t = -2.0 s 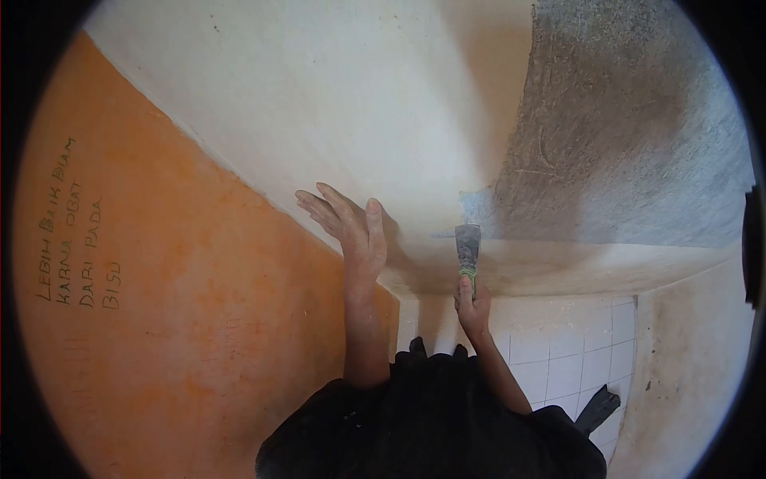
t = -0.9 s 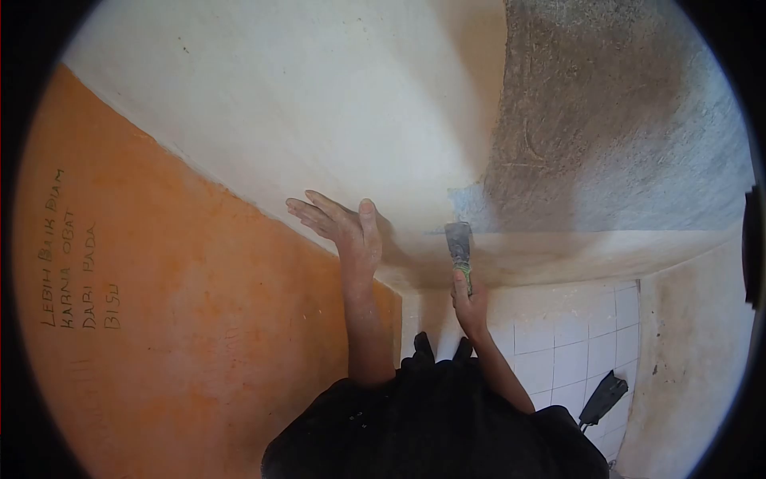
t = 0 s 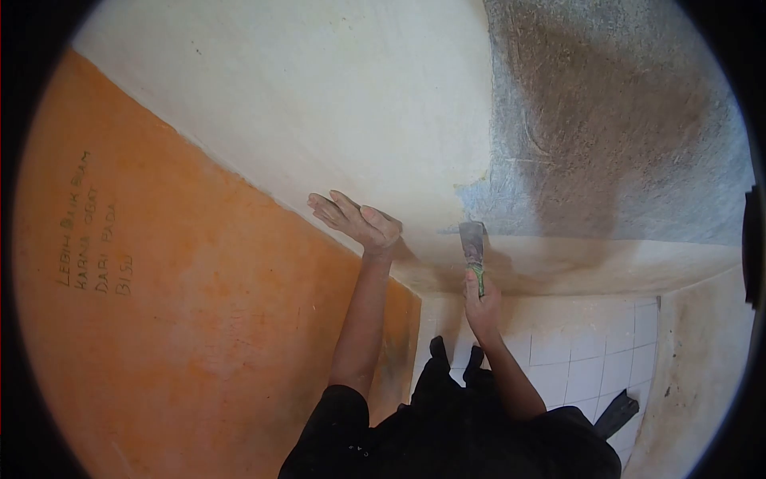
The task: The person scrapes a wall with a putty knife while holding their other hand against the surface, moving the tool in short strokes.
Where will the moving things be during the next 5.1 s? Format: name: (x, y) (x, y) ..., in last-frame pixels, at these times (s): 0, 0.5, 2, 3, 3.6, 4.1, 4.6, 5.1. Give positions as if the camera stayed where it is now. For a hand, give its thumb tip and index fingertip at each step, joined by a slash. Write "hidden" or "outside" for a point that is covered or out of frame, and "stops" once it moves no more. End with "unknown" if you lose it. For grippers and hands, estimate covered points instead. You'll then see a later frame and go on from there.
putty knife with green handle: (474, 255) (479, 257) (475, 243) (481, 242) (476, 246) (473, 247) (474, 246) (469, 238)

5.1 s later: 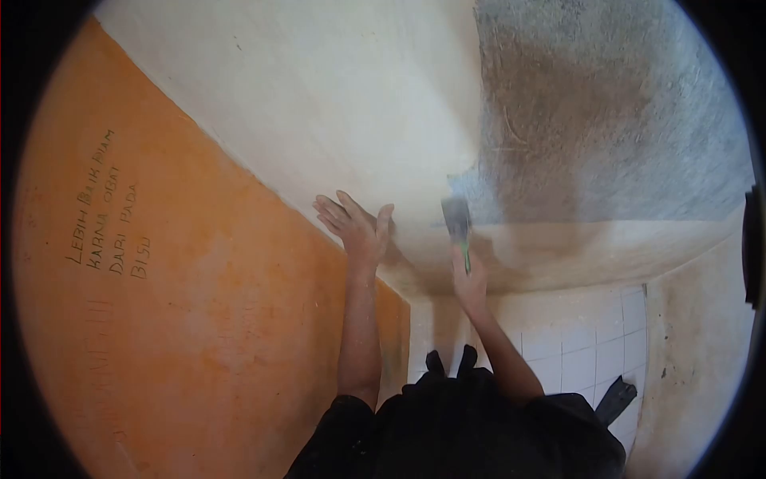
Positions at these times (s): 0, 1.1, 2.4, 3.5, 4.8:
putty knife with green handle: (460, 231) (453, 251) (449, 250) (452, 251) (452, 244)
right hand: (455, 252)/(453, 267) (448, 265)/(447, 280) (445, 265)/(443, 282) (449, 265)/(445, 282) (453, 261)/(451, 283)

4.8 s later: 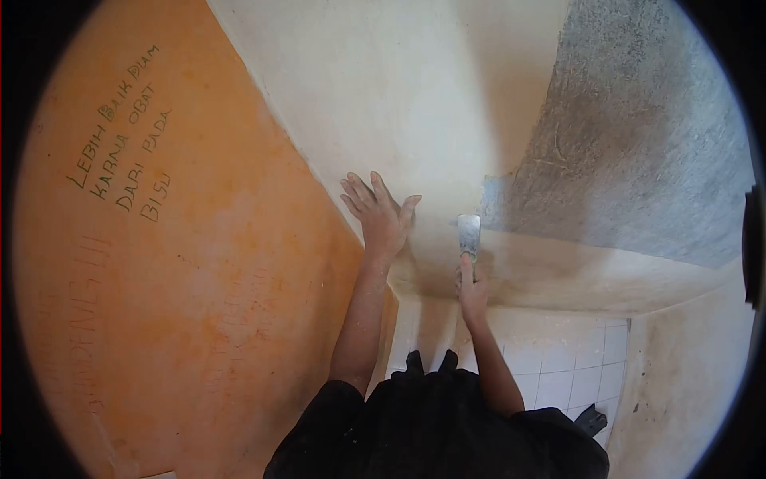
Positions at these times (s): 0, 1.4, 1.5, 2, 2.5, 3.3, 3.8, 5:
left hand: (417, 198)/(369, 170) (413, 207)/(352, 192) stops
right hand: (466, 262)/(461, 283) (452, 258)/(448, 274) (450, 261)/(445, 277) (453, 261)/(446, 277) (451, 256)/(445, 275) (454, 248)/(447, 266) (455, 256)/(448, 277) (454, 255)/(448, 276)

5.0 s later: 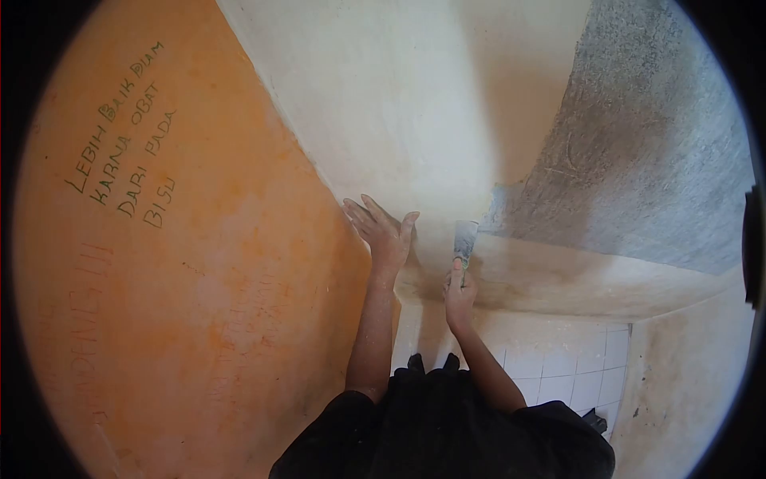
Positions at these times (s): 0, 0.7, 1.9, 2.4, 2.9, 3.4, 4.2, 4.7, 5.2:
putty knife with green handle: (463, 250) (472, 243) (511, 208) (471, 257) (475, 238) (465, 254) (467, 252) (477, 249) (476, 250)
right hand: (456, 264)/(450, 285) (464, 257)/(455, 275) (496, 229)/(486, 251) (466, 266)/(460, 286) (467, 254)/(460, 274) (460, 264)/(455, 286) (462, 263)/(457, 284) (473, 264)/(468, 290) (470, 266)/(464, 290)

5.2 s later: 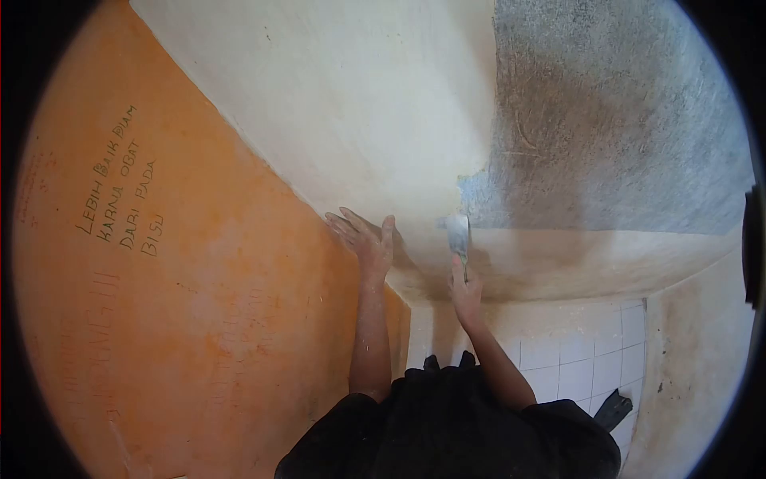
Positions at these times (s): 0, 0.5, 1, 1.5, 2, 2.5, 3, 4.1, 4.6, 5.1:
putty knife with green handle: (460, 245) (467, 249) (466, 240) (469, 241) (472, 239) (471, 221) (467, 239) (460, 243) (450, 247) (454, 225)
right hand: (455, 261)/(453, 286) (461, 262)/(460, 287) (461, 258)/(460, 282) (463, 254)/(462, 277) (467, 256)/(464, 280) (465, 244)/(464, 267) (461, 255)/(459, 280) (469, 258)/(458, 264) (632, 163)/(656, 137) (632, 166)/(655, 139)

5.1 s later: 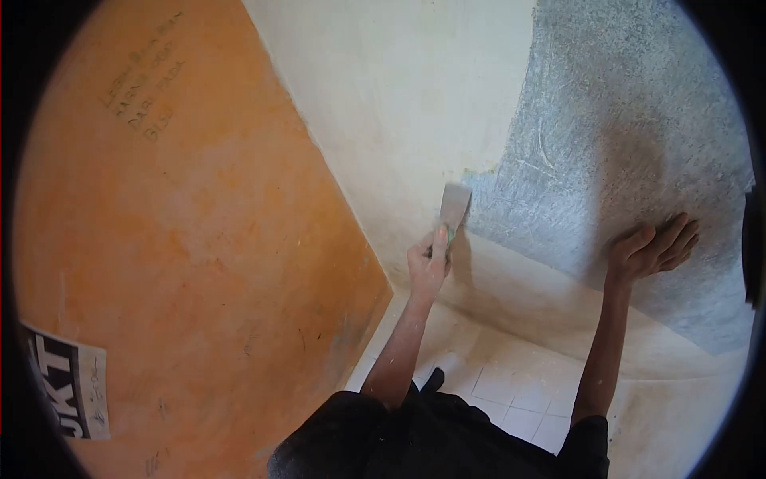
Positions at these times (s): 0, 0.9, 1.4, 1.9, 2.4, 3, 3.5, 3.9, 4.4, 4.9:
putty knife with green handle: (450, 219) (441, 238) (449, 196) (436, 202) (440, 215) (453, 207) (432, 246) (453, 208) (433, 245) (449, 211)
left hand: (439, 236)/(450, 253) (432, 245)/(444, 265) (439, 218)/(449, 241) (429, 218)/(442, 234) (430, 232)/(438, 252) (442, 224)/(454, 239) (429, 249)/(438, 264) (436, 235)/(442, 256) (427, 255)/(438, 258) (438, 232)/(446, 250)

